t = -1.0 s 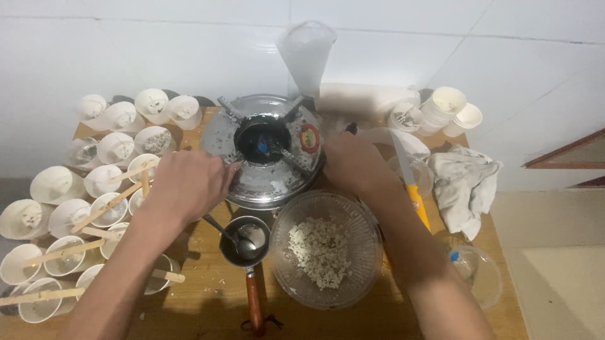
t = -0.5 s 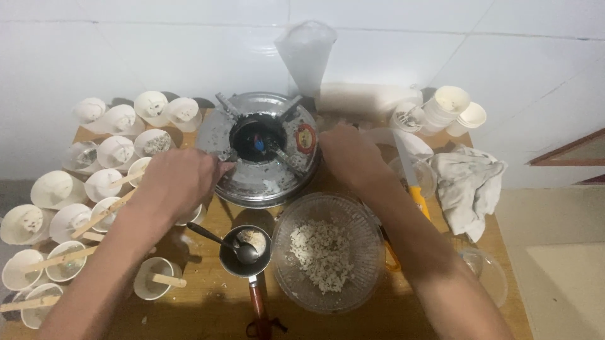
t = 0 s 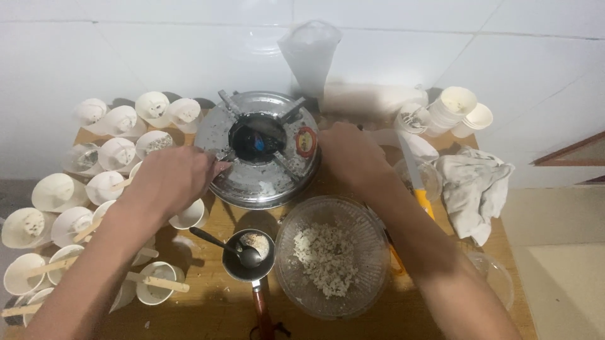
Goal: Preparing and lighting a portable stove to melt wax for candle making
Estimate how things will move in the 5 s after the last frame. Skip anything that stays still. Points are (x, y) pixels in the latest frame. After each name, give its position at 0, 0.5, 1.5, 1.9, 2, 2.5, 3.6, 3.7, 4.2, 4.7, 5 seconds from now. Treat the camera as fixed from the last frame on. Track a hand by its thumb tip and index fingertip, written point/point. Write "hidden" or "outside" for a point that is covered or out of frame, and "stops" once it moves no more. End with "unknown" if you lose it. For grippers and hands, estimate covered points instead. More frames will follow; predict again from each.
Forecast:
orange-handled scissors: (389, 244) (389, 244) (389, 244) (399, 248) (415, 251) (258, 138) hidden hidden (266, 130) (266, 127) (281, 128)
left hand: (214, 166)/(197, 178) (209, 161)/(196, 167) (221, 159)/(195, 171) (222, 158)/(198, 169) (223, 158)/(198, 170) (223, 158)/(193, 177) (220, 165)/(209, 175) stops
right hand: (329, 154)/(333, 161) (330, 161)/(327, 164) (400, 271)/(406, 255) (406, 273)/(416, 272) (416, 273)/(436, 280) (339, 105)/(342, 140) (276, 129)/(289, 146) (280, 126)/(290, 144) (315, 134)/(314, 140) (303, 132)/(311, 136) (322, 135)/(323, 134)

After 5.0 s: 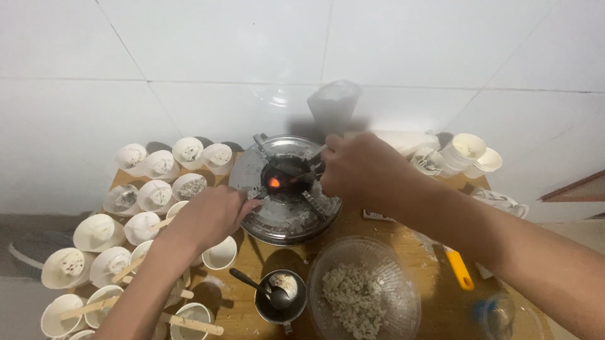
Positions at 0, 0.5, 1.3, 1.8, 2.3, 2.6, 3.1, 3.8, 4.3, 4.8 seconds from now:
orange-handled scissors: (315, 174) (298, 178) hidden hidden (448, 234) (432, 283) (416, 288) stops
left hand: (254, 203)/(242, 213) (249, 205)/(239, 213) (248, 205)/(238, 216) (249, 210)/(233, 220) (251, 203)/(228, 219) (248, 199)/(230, 210) (244, 201)/(239, 198) (235, 197)/(238, 190) (226, 195)/(232, 184) (237, 190)/(218, 186)
right hand: (350, 179)/(352, 178) (327, 173)/(333, 180) (320, 172)/(331, 181) (330, 173)/(335, 177) (469, 263)/(480, 281) (452, 306)/(454, 313) (360, 204)/(366, 207) (352, 188)/(350, 193) (348, 204)/(350, 207) (360, 212)/(356, 219)

